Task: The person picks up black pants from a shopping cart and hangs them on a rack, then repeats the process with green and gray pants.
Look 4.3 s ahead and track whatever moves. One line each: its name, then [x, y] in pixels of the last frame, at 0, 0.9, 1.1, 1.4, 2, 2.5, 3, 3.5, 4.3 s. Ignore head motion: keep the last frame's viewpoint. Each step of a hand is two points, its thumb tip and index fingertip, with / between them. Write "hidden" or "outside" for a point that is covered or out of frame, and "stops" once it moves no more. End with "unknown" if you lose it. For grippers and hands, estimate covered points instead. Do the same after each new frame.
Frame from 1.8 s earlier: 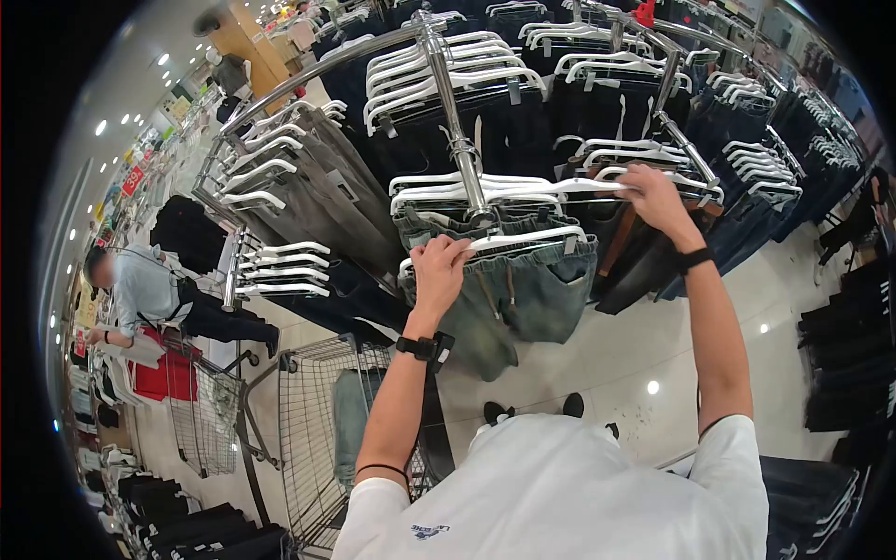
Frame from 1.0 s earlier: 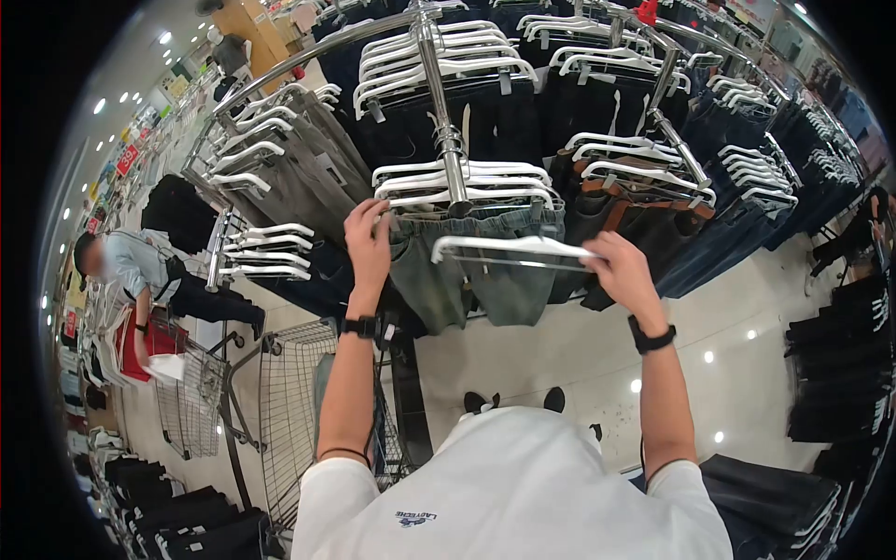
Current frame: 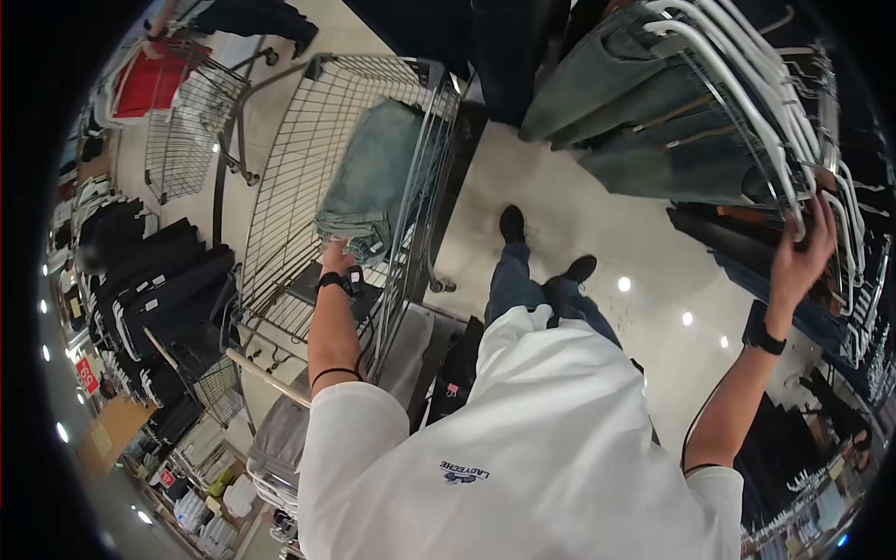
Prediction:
empty white clip hanger: [749, 105] [754, 124] stops
faded green drawstring jeans: [375, 179] [374, 163] [368, 166] [362, 186] outside [773, 533] [750, 387] [749, 400] [751, 424]
left hand: [343, 238]/[345, 239] [356, 227]/[351, 241] [348, 232]/[335, 244] [316, 230]/[310, 226] outside [691, 527]/[715, 503] [740, 431]/[751, 400] [764, 421]/[773, 375] [764, 426]/[777, 397]
right hand: [796, 212]/[815, 195] [728, 353]/[728, 333] [722, 341]/[723, 323] [715, 331]/[718, 317] [706, 347]/[712, 339] [728, 365]/[734, 358] [726, 449]/[765, 409] [738, 442]/[760, 405] [715, 479]/[767, 431]

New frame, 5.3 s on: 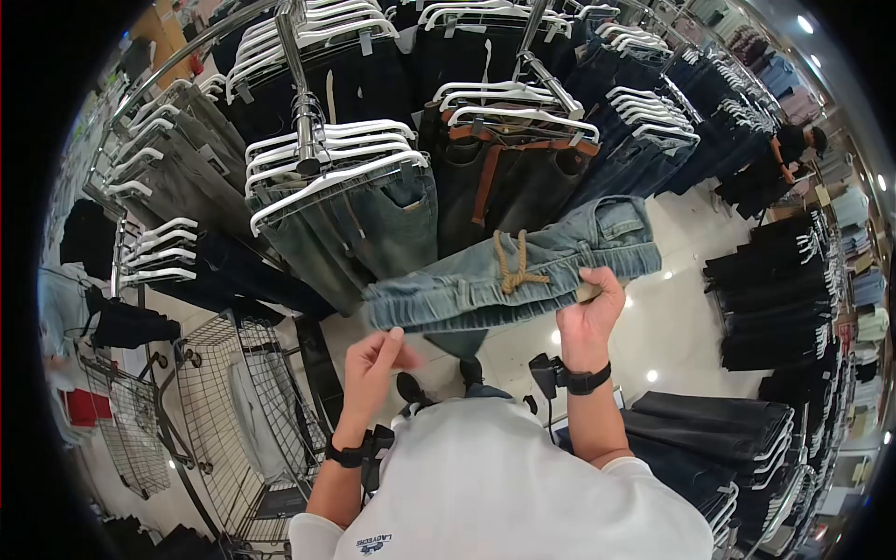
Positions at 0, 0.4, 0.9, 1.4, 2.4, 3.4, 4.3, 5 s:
faded green drawstring jeans: [511, 277] [531, 255] [488, 319] [376, 297] [468, 266] [510, 270] [501, 239] [498, 267]
left hand: [395, 334]/[404, 345] [413, 319]/[389, 287] [478, 331]/[474, 299] [284, 264]/[260, 239] [474, 338]/[491, 302] [474, 355]/[485, 358] [478, 306]/[472, 272] [469, 324]/[484, 311]
right hand: [584, 271]/[589, 255] [534, 279]/[525, 238] [526, 322]/[505, 291] [506, 311]/[500, 297] [488, 274]/[480, 263] [558, 256]/[547, 242] [540, 236]/[529, 228] [520, 264]/[513, 241]

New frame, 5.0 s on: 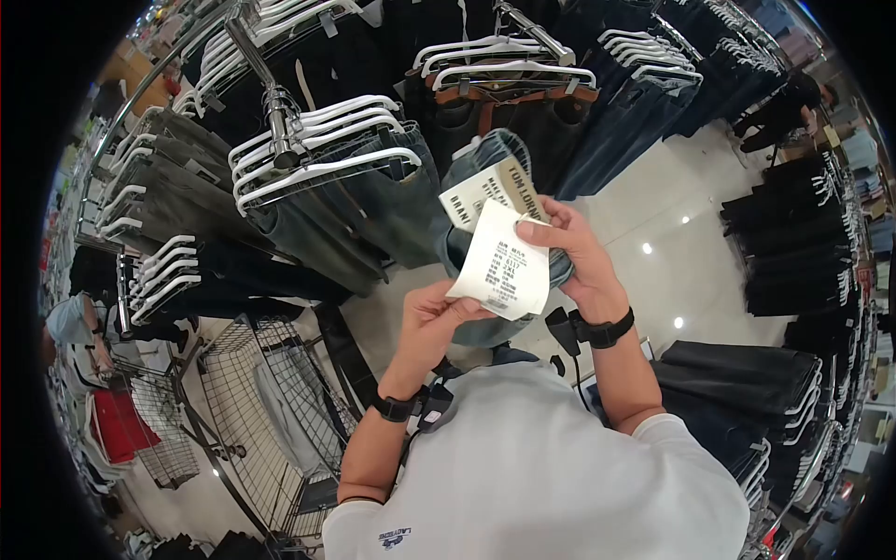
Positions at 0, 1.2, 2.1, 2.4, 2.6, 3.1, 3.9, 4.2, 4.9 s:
left hand: [474, 297]/[489, 281] [464, 281]/[484, 275] [456, 286]/[474, 262] [466, 284]/[482, 268] [470, 276]/[486, 272] [456, 252]/[484, 272] [482, 296]/[481, 283] [483, 301]/[483, 291] [462, 293]/[484, 280]
right hand: [521, 226]/[511, 201] [514, 308]/[510, 238] [522, 290]/[517, 233] stops

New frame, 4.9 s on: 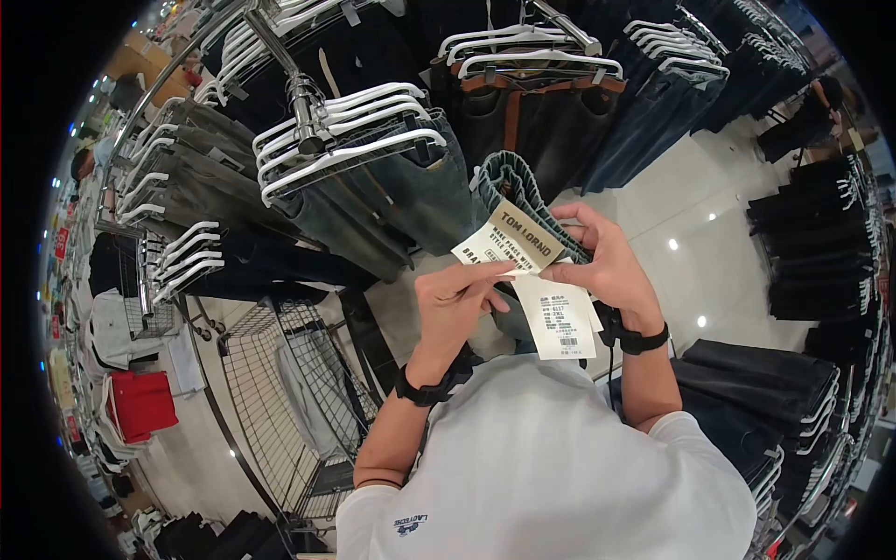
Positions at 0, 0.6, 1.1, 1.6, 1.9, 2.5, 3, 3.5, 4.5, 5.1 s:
faded green drawstring jeans: [518, 228] [508, 234] [513, 225] [492, 228] [490, 228] [531, 238] [526, 286] [501, 280] [522, 247] [539, 235]
left hand: [486, 279]/[508, 266] [508, 282]/[518, 278] [494, 270]/[507, 250] [498, 228]/[470, 207] [484, 253]/[476, 202] [457, 270]/[459, 255] [518, 271]/[527, 261] [520, 293]/[533, 274] [351, 341]/[383, 299] [391, 320]/[403, 285]
right hand: [545, 276]/[544, 219] [537, 286]/[530, 226] [539, 271]/[538, 215] [504, 253]/[507, 214] [509, 263]/[514, 211] [595, 202]/[594, 185] [568, 350]/[537, 328] [530, 264]/[547, 231] [629, 175]/[611, 178] [632, 172]/[612, 162]

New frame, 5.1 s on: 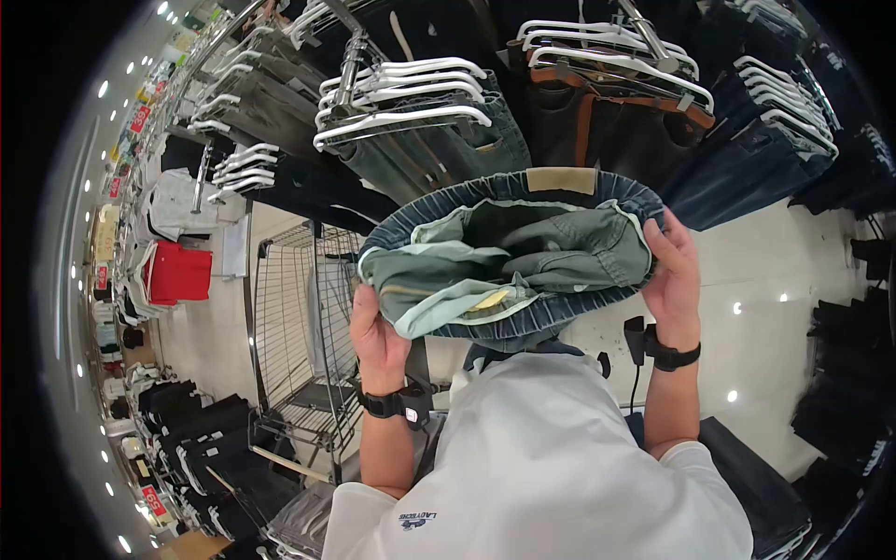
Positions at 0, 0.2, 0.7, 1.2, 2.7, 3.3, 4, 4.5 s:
faded green drawstring jeans: [511, 259] [488, 259] [389, 246] [351, 249] [379, 229] [391, 247] [434, 216] [428, 246]
left hand: [354, 289]/[378, 261] [372, 271]/[370, 252] [334, 217]/[360, 210] [342, 174]/[351, 180] [379, 146]/[389, 153] [395, 160]/[408, 167] [365, 229]/[367, 214] [412, 254]/[400, 210]
right hand: [651, 223]/[634, 203] [629, 215]/[622, 199] [432, 266]/[479, 193] [371, 270]/[368, 265] [405, 235]/[392, 244] [416, 258]/[404, 263] [551, 200]/[590, 147] [493, 275]/[443, 187]

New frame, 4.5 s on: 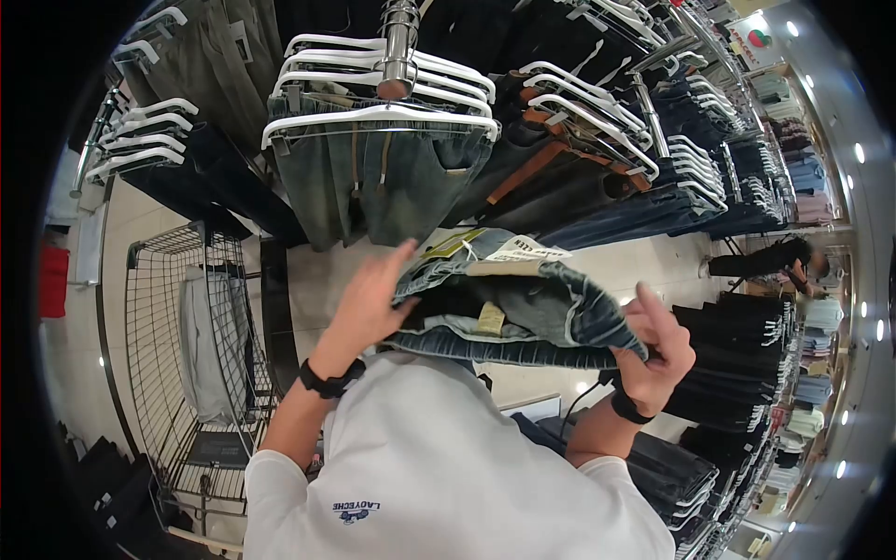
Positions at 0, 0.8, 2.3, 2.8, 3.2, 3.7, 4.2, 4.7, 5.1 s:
faded green drawstring jeans: [504, 301] [467, 277] [477, 266] [465, 258] [388, 262] [465, 230] [497, 223] [463, 226] [461, 236]
left hand: [409, 293]/[414, 241] [324, 259]/[349, 219] [378, 301]/[382, 261] [421, 229]/[391, 201] [344, 270]/[330, 189] [289, 185]/[285, 151] [311, 183]/[303, 141] [285, 179]/[278, 160] [308, 210]/[307, 152]
right hand: [611, 340]/[640, 280] [604, 288]/[592, 255] [598, 257]/[597, 254] [549, 280]/[573, 219] [490, 261]/[502, 248] [600, 231]/[617, 225] [638, 242]/[648, 222] [623, 222]/[622, 210] [617, 229]/[619, 212]

